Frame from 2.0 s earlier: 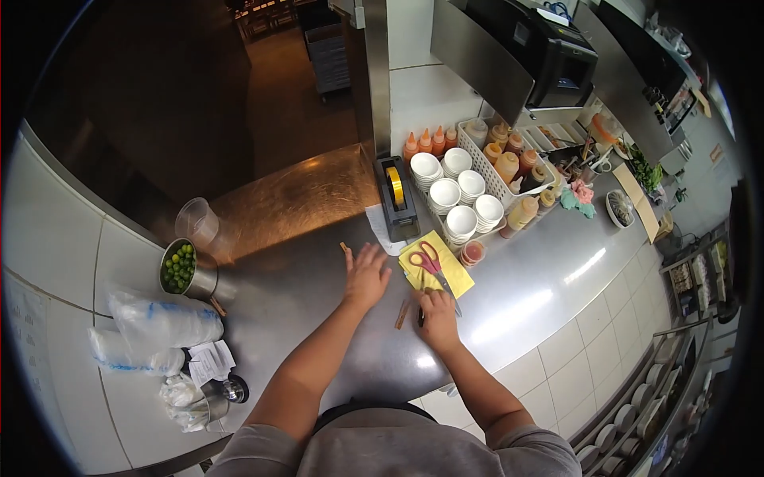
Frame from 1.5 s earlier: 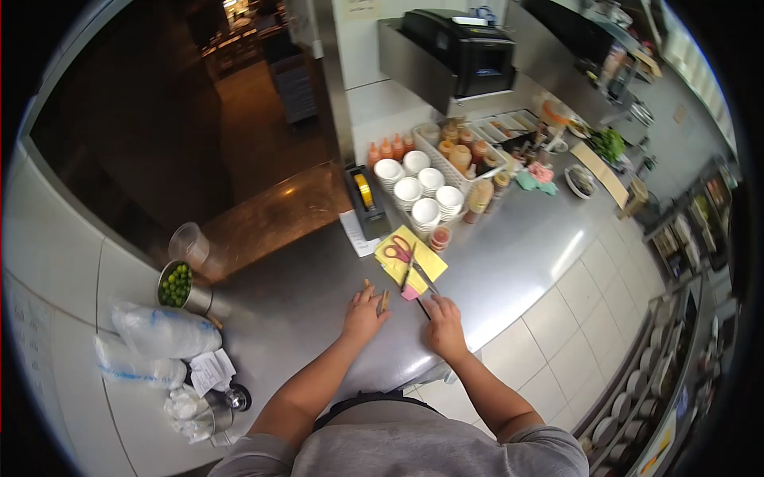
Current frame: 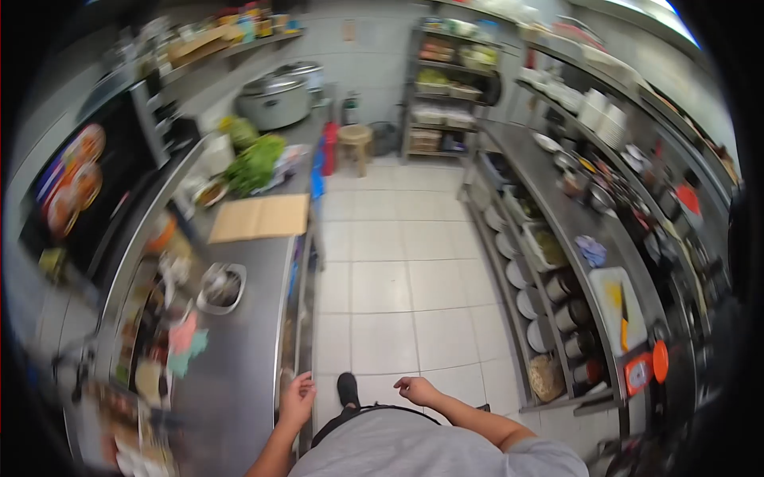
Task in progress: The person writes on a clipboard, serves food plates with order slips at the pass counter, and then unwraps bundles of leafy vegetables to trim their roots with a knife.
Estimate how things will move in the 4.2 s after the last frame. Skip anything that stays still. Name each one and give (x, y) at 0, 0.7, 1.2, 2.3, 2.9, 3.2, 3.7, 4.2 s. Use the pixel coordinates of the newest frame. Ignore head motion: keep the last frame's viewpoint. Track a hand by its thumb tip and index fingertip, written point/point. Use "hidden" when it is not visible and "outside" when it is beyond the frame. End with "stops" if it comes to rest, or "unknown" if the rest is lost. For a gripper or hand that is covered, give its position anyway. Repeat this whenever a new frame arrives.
knife with orange handle: (623, 320) (623, 320) (623, 310) (387, 163) (302, 134) (290, 124) (297, 124) (297, 124)
left hand: (316, 388)/(311, 373) (410, 291)/(410, 284) (400, 337)/(393, 340) (312, 137)/(306, 135) (306, 135)/(300, 135) (298, 119)/(292, 118) (306, 82)/(302, 81) (313, 79)/(309, 81)
right hand: (403, 394)/(399, 388) (555, 348)/(560, 344) (621, 329)/(623, 328) (403, 172)/(404, 170) (315, 130)/(314, 129) (303, 119)/(297, 118) (302, 42)/(299, 40) (290, 25)/(291, 23)

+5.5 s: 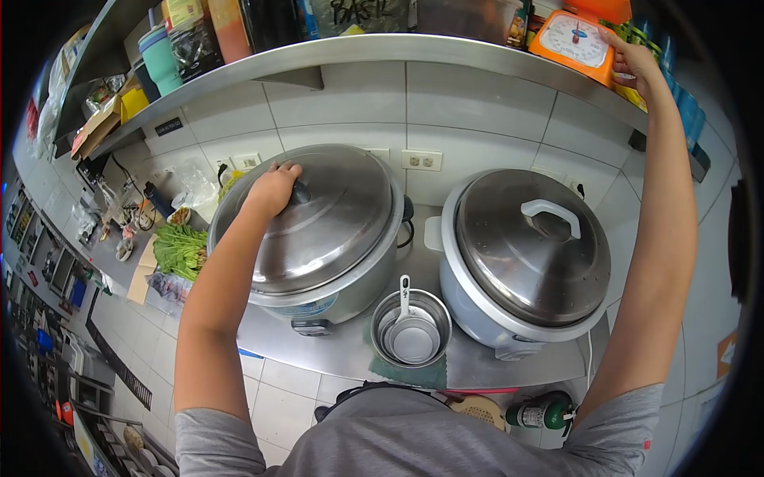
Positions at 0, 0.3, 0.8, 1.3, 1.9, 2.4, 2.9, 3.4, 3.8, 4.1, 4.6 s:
knife with orange handle: (230, 300) (230, 300) (230, 300) (230, 300) (230, 300) (226, 296) (219, 278) (192, 267) (168, 277) (167, 298) (180, 318)
orange kitchen scale: (578, 36) (587, 47) (588, 46) (630, 59) (466, 221) (124, 369) (191, 319) (217, 287) stops
left hand: (289, 182)/(295, 172) (288, 182)/(294, 173) (289, 186)/(294, 176) (510, 147)/(503, 97) (330, 325)/(278, 185) (130, 390)/(133, 375) (181, 337)/(177, 317) (182, 268)/(178, 245) (179, 272)/(183, 251) (179, 255)/(185, 235) (179, 255)/(183, 234)
right hand: (602, 31)/(611, 52) (622, 35)/(623, 51) (607, 41)/(615, 52) (644, 87)/(652, 84) (471, 298)/(477, 231) (210, 320)/(218, 307) (208, 322)/(209, 301) (165, 314)/(169, 297) (141, 312)/(144, 302) (140, 328)/(144, 321) (159, 346)/(167, 332)

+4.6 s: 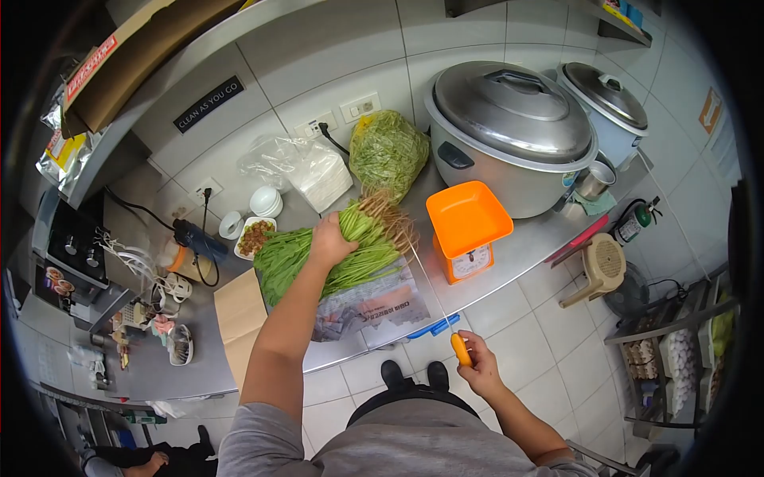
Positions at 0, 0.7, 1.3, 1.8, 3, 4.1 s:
knife with orange handle: (442, 310) (397, 293) (400, 300) (413, 286) (418, 310) (428, 333)
bunch of leafy greens: (332, 238) (327, 234) (199, 195) (286, 242) (329, 331) (274, 255)
left hand: (357, 247)/(339, 218) (348, 238)/(333, 216) (178, 182)/(176, 162) (288, 230)/(279, 206) (346, 347)/(340, 306) (278, 248)/(265, 218)
right hand: (458, 366)/(462, 333) (420, 339)/(425, 312) (420, 346)/(422, 320) (418, 341)/(431, 309) (447, 347)/(444, 319) (442, 347)/(428, 324)

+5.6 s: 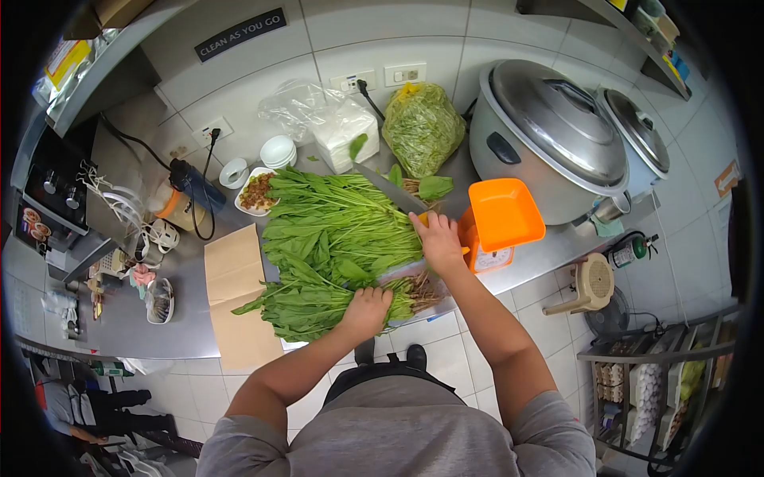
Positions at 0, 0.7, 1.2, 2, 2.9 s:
knife with orange handle: (408, 203) (408, 202) (415, 210) (429, 304) (447, 308)
bunch of leafy greens: (340, 305) (332, 303) (335, 284) (338, 282) (276, 251)
large pile of leafy greens: (346, 222) (326, 207) (341, 213) stops
left hand: (379, 315)/(385, 294) (380, 309)/(385, 292) (384, 285)/(380, 261) (382, 283)/(377, 266) (282, 229)/(275, 203)
right hand: (425, 243)/(409, 216) (373, 226)/(354, 210) (430, 234)/(432, 209) (462, 355)/(457, 325) (471, 344)/(466, 317)

